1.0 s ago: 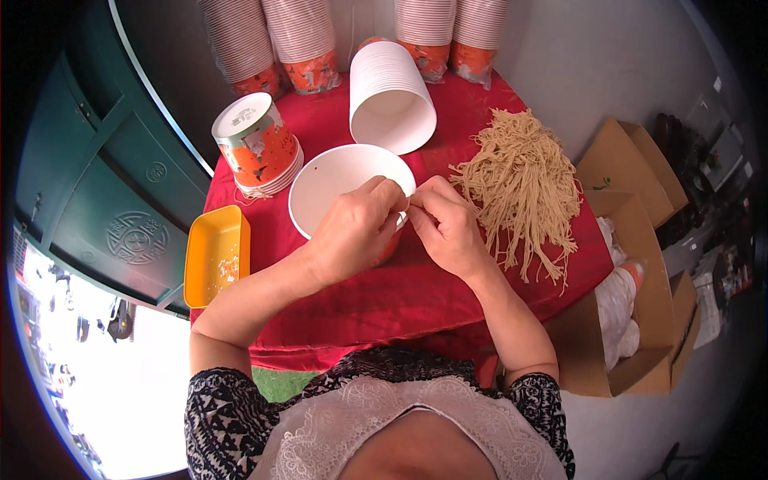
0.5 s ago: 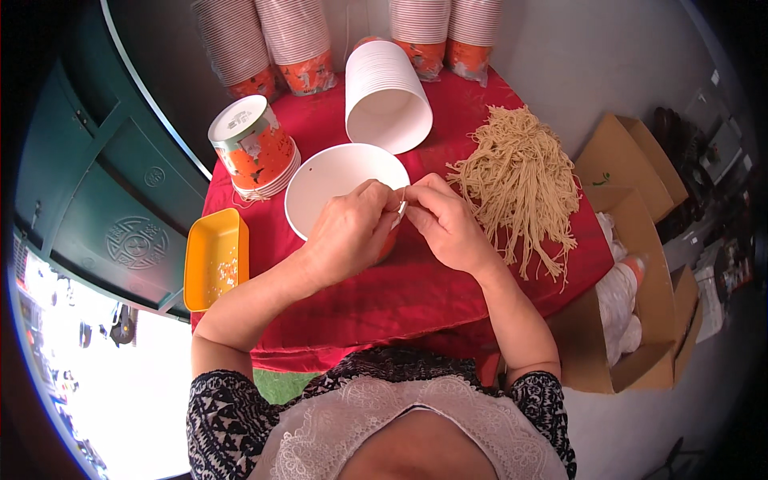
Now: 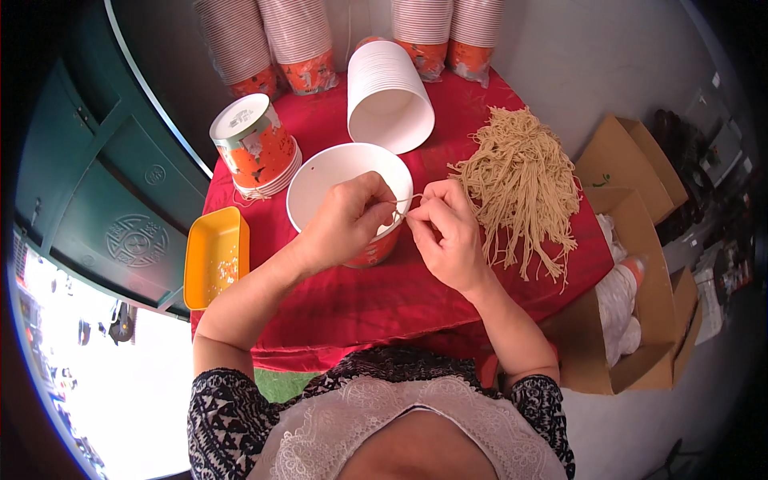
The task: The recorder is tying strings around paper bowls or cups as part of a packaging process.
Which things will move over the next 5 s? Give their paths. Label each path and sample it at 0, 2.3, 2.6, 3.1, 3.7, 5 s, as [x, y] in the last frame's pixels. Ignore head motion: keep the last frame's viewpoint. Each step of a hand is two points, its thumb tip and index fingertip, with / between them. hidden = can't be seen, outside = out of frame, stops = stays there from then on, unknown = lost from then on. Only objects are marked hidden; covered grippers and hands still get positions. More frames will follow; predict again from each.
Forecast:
orange Halloween paper bucket: [349, 200] [359, 191] [361, 191] [361, 191] [363, 191] [382, 209]
tan twine string: [406, 200] [396, 217] [397, 214] [394, 220] [398, 218] [457, 211]
left hand: [388, 209]/[387, 207] [381, 218]/[376, 213] [378, 226]/[380, 220] [385, 217]/[386, 211] [387, 225]/[390, 215] [345, 188]/[354, 178]
right hand: [414, 217]/[419, 218] [400, 224]/[407, 220] [401, 216]/[404, 215] [399, 225]/[400, 220] [407, 217]/[398, 222] [485, 211]/[475, 203]

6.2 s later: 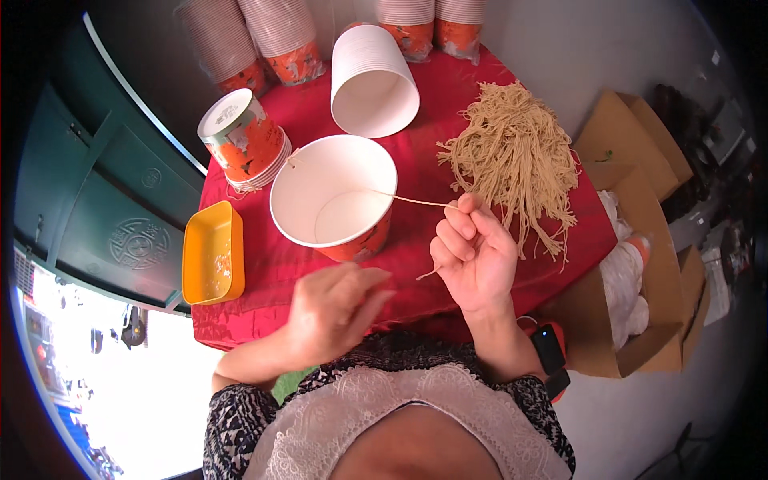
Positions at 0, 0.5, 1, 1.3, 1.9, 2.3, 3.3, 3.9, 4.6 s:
tan twine string: [414, 202] [409, 193] [391, 187] [391, 185] [374, 184] [374, 184] [381, 181] [381, 186] [384, 176]
left hand: [387, 296]/[382, 277] [404, 283]/[396, 278] [378, 280]/[374, 275] [346, 212]/[345, 207] [362, 222]/[372, 214] [371, 222]/[377, 216] [371, 206]/[368, 217] [387, 208]/[384, 207] [382, 200]/[378, 209]
right hand: [476, 209]/[469, 208] [443, 226]/[441, 207] [401, 270]/[403, 262] [402, 240]/[409, 240] [392, 228]/[400, 231] [389, 224]/[394, 226] [386, 226]/[387, 221] [403, 198]/[397, 199] [393, 209]/[394, 195]

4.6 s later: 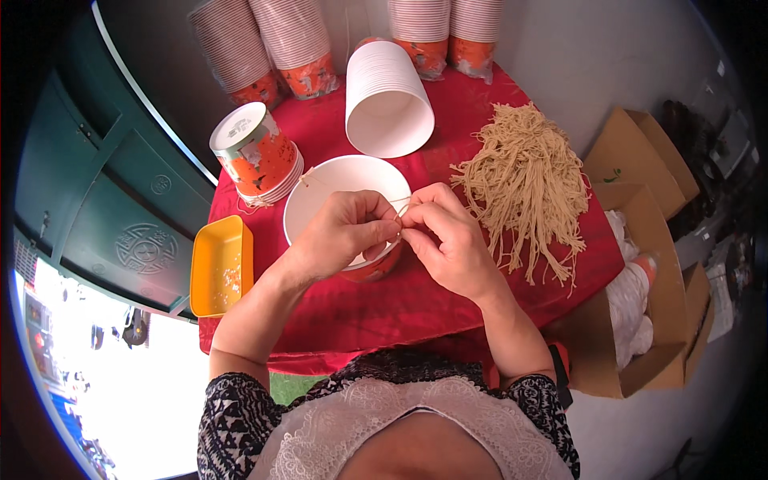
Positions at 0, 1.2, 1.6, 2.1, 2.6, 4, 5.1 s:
tan twine string: [400, 202] [403, 206] [400, 199] [400, 199] [398, 196] [372, 208] [384, 220]
left hand: [397, 225]/[392, 234] [396, 237]/[389, 231] [394, 241]/[391, 233] [387, 232]/[382, 226] [395, 238]/[386, 228] [373, 252]/[372, 246] [382, 237]/[383, 230]
right hand: [407, 235]/[409, 221] [414, 231]/[415, 225] [412, 225]/[408, 219] [412, 225]/[404, 215] [405, 234]/[404, 225] [407, 234]/[407, 234] [396, 247]/[397, 246]

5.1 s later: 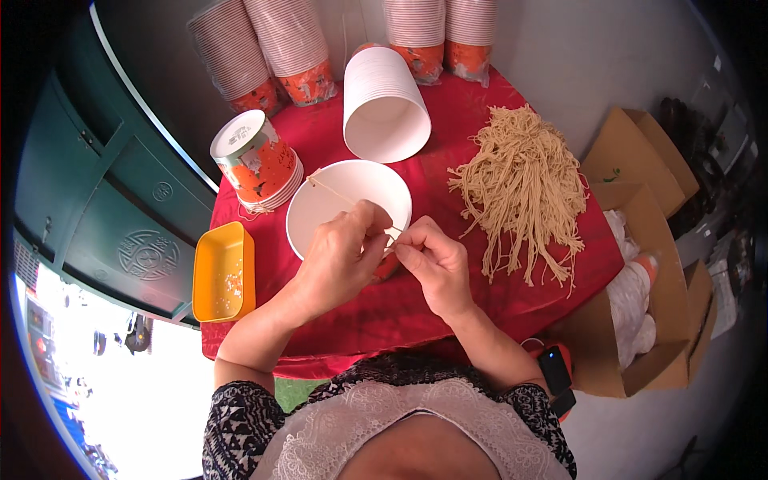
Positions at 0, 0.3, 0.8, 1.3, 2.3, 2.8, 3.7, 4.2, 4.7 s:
orange Halloween paper bucket: [349, 216] [349, 216] [350, 216] [349, 217] [360, 171] [203, 180] [239, 136] [251, 148] [252, 151]
tan twine string: [382, 224] [373, 216] [378, 213] [388, 198] hidden hidden hidden hidden hidden
left hand: [380, 241]/[381, 234] [379, 250]/[381, 244] [386, 253]/[382, 252] [376, 256]/[378, 257] [309, 263]/[296, 244] [157, 242]/[153, 238] [219, 130]/[215, 127] [237, 140]/[234, 136] [242, 138]/[238, 137]
right hand: [394, 251]/[395, 249] [397, 245]/[394, 250] [401, 242]/[404, 237] [414, 220]/[428, 224] [421, 225]/[431, 222] [407, 254]/[414, 214] [430, 266]/[428, 260] stops

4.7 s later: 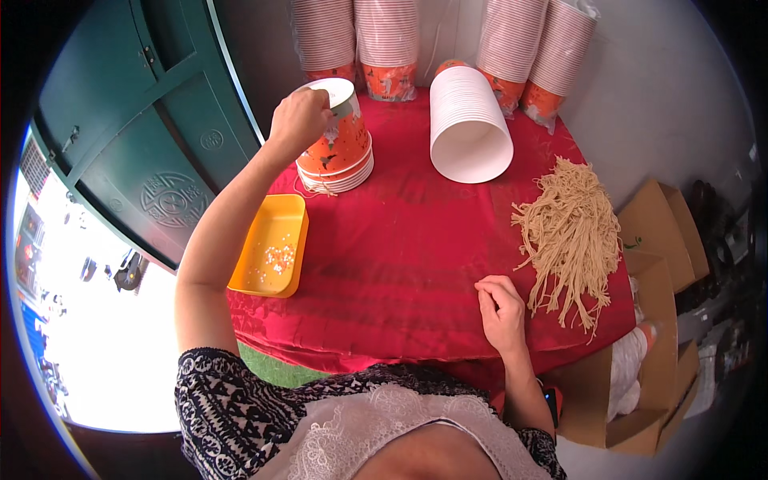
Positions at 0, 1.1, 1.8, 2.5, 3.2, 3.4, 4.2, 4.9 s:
orange Halloween paper bucket: [472, 149] [472, 149] [472, 149] [469, 151] [457, 157] [461, 161] [493, 186] [450, 248]
left hand: [326, 113]/[321, 110] [327, 121]/[322, 117] [419, 136]/[408, 129] [430, 144]/[425, 149] [418, 152]/[416, 145] [418, 158]/[420, 134] [449, 264]/[456, 226] [450, 280]/[454, 266]
right hand: [483, 291]/[481, 286] [483, 292]/[480, 288] [508, 201]/[515, 193] [506, 157]/[512, 157] [494, 164]/[502, 162] [506, 173]/[499, 168] [532, 200]/[516, 200] [476, 290]/[479, 277]

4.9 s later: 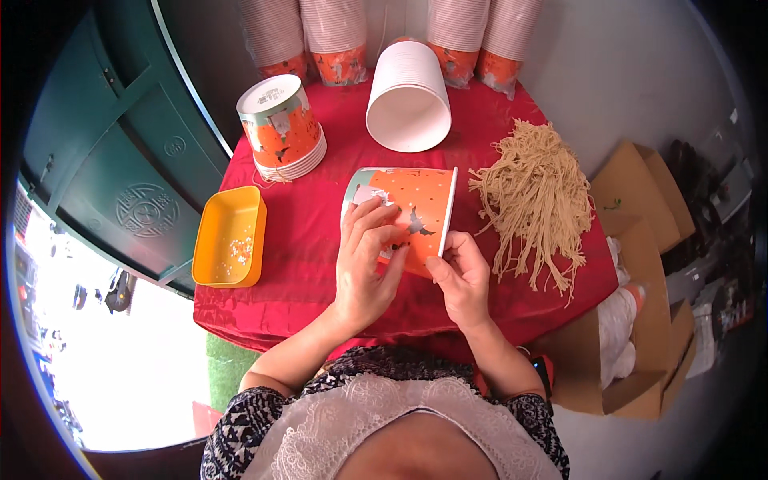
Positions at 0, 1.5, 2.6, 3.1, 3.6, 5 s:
orange Halloween paper bucket: [402, 218] [420, 209] [375, 196] stops
tan twine string: hidden hidden hidden hidden [537, 254] [461, 255]
left hand: [402, 250]/[400, 234] [393, 263]/[391, 255] [211, 243]/[209, 242] [205, 234]/[201, 237] [211, 222]/[212, 219] [399, 293]/[398, 288]
right hand: [430, 258]/[433, 245] [405, 268]/[411, 261] [413, 255]/[410, 243] [537, 259]/[539, 253] [529, 272]/[533, 268] [410, 293]/[406, 294]

